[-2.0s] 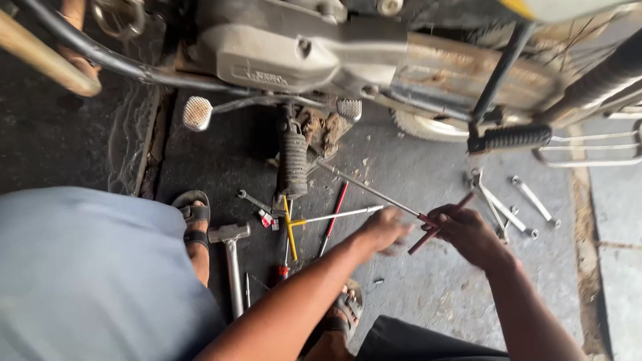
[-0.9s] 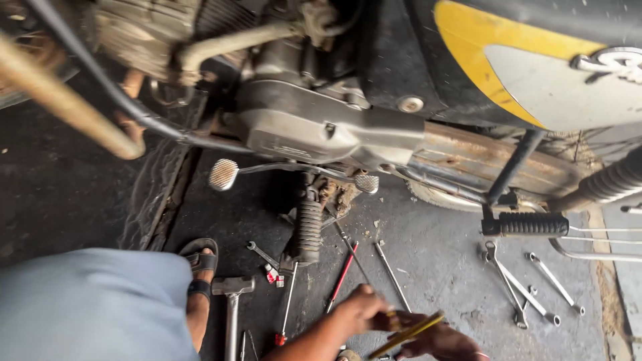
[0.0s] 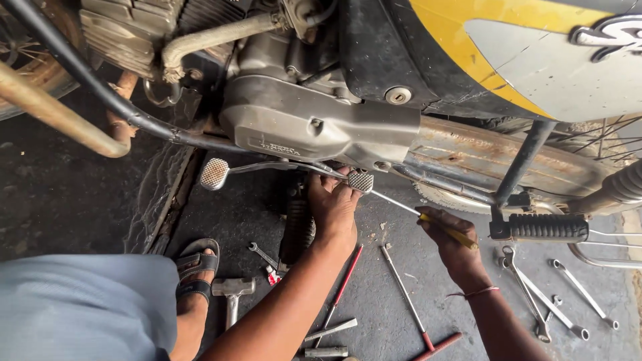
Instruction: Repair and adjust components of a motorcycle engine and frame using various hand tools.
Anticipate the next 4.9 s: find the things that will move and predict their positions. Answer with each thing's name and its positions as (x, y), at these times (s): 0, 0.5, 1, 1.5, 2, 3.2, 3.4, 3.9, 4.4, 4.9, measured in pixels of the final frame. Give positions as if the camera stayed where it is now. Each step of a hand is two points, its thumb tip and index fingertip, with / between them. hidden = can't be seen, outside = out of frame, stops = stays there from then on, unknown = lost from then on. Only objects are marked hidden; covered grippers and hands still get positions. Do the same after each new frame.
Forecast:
yellow T-handle socket wrench: (399, 205) (395, 196) (393, 195) (380, 198) (375, 199) (378, 194) (378, 196) (381, 201) (386, 201) (390, 203)
left hand: (353, 182)/(336, 160) (353, 186)/(329, 160) (355, 191)/(322, 163) (355, 191)/(320, 159) (354, 194)/(319, 159) (371, 185)/(364, 175) (368, 190)/(364, 175) (369, 190)/(363, 184) (373, 190)/(367, 187) (381, 197)/(377, 190)
right hand: (424, 226)/(421, 211) (425, 217)/(422, 205) (431, 218)/(428, 205) (423, 225)/(421, 210) (421, 226)/(416, 212) (427, 211)/(416, 207) (456, 222)/(466, 210) (424, 235)/(414, 230) (439, 235)/(426, 236) (436, 230)/(421, 228)

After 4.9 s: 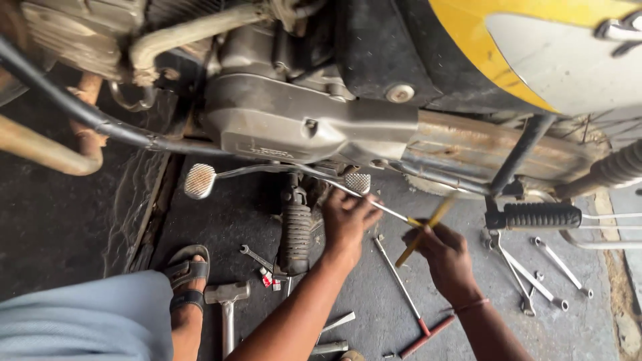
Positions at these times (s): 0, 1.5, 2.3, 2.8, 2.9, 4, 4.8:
yellow T-handle socket wrench: (385, 209) (358, 306) (371, 322) stops
metal-handled hammer: (228, 315) (228, 315) (221, 289) (256, 223) (260, 221) (242, 246) (229, 346)
heel-toe gear shift lever: (278, 167) (278, 167) (274, 166) (278, 173) (281, 173) (281, 179) (263, 183)
left hand: (371, 196)/(367, 188) (438, 273)/(428, 280) (194, 211)/(182, 157) (199, 214)/(193, 185) (201, 213)/(196, 185) (198, 215)/(195, 174) (225, 203)/(233, 203)
right hand: (428, 227)/(412, 224) (353, 287)/(349, 283) (205, 307)/(216, 307) (232, 224)/(230, 234) (235, 216)/(233, 226) (230, 247)/(240, 241) (221, 235)/(234, 219)

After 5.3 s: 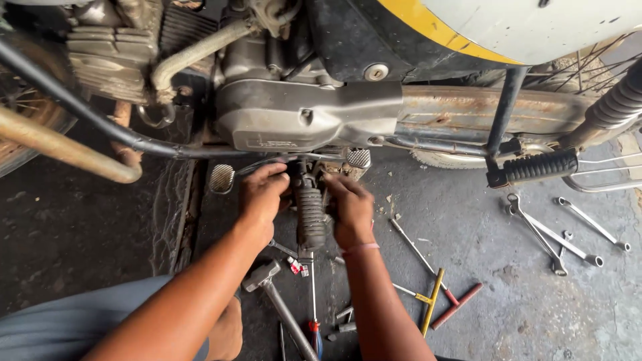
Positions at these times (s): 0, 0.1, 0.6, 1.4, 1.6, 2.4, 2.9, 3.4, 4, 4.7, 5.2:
heel-toe gear shift lever: (289, 157) (287, 155) (284, 155) (276, 156) (271, 156) (275, 156) (273, 156) (279, 158) stops
left hand: (290, 179)/(288, 166) (289, 172)/(291, 167) (286, 160)/(283, 154) (281, 164)/(279, 157) (280, 164)/(276, 157) (286, 162)/(286, 156) (289, 162)/(288, 155) (291, 162)/(289, 156) (294, 162)/(292, 156) (289, 167)/(291, 160) (279, 170)/(284, 160)
right hand: (330, 179)/(327, 176) (311, 163)/(307, 160) (296, 159)/(297, 151) (296, 159)/(297, 151) (291, 159)/(292, 151) (292, 160)/(293, 151) (313, 169)/(310, 167) (320, 192)/(303, 160) (318, 192)/(305, 159) (315, 191)/(311, 161) (331, 188)/(330, 179)

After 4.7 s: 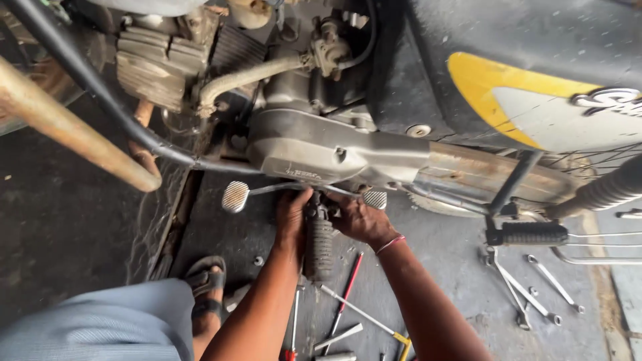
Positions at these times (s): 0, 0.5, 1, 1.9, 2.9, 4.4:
heel-toe gear shift lever: (303, 185) (308, 185) (308, 190) (305, 194) (298, 186) (319, 204)
left hand: (309, 192)/(310, 185) (305, 197)/(309, 186) (271, 177)/(284, 173) (272, 179)/(279, 182) (301, 185)/(297, 188) (314, 217)/(323, 222)
right hand: (330, 220)/(331, 190) (349, 221)/(348, 211) (386, 194)/(374, 189) (381, 200)/(369, 198) (361, 239)/(354, 241) (327, 243)/(329, 242)

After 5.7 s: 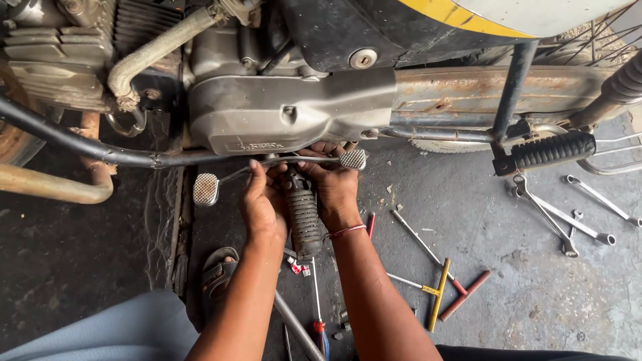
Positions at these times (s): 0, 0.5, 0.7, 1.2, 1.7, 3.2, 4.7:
left hand: (252, 162)/(271, 161) (282, 164)/(279, 157) (284, 163)/(278, 157) (275, 163)/(277, 155) (275, 162)/(275, 153) (249, 200)/(243, 197) (272, 191)/(269, 185)
right hand: (301, 163)/(313, 147) (294, 161)/(313, 147) (305, 165)/(313, 153) (298, 179)/(288, 170) (295, 179)/(287, 167) (386, 209)/(402, 204) (336, 150)/(340, 146)

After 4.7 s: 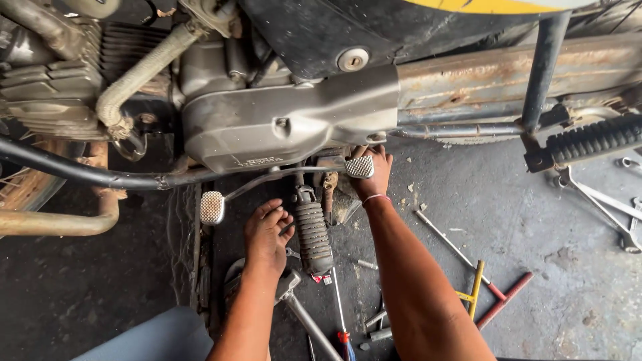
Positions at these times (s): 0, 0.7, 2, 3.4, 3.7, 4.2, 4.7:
heel-toe gear shift lever: (281, 171) (270, 176) (264, 181) (267, 177) (270, 180) (271, 178) (264, 182)
left hand: (282, 209)/(279, 203) (276, 181)/(277, 170) (271, 185)/(276, 176) (273, 180)/(274, 169) (279, 182)/(274, 174) (258, 187)/(261, 185) (249, 194)/(246, 180)
right hand: (351, 158)/(356, 153) (322, 189)/(324, 184) (280, 178)/(287, 172) (304, 198)/(301, 182) (310, 221)/(295, 188) (307, 217)/(289, 182) (304, 219)/(288, 181)

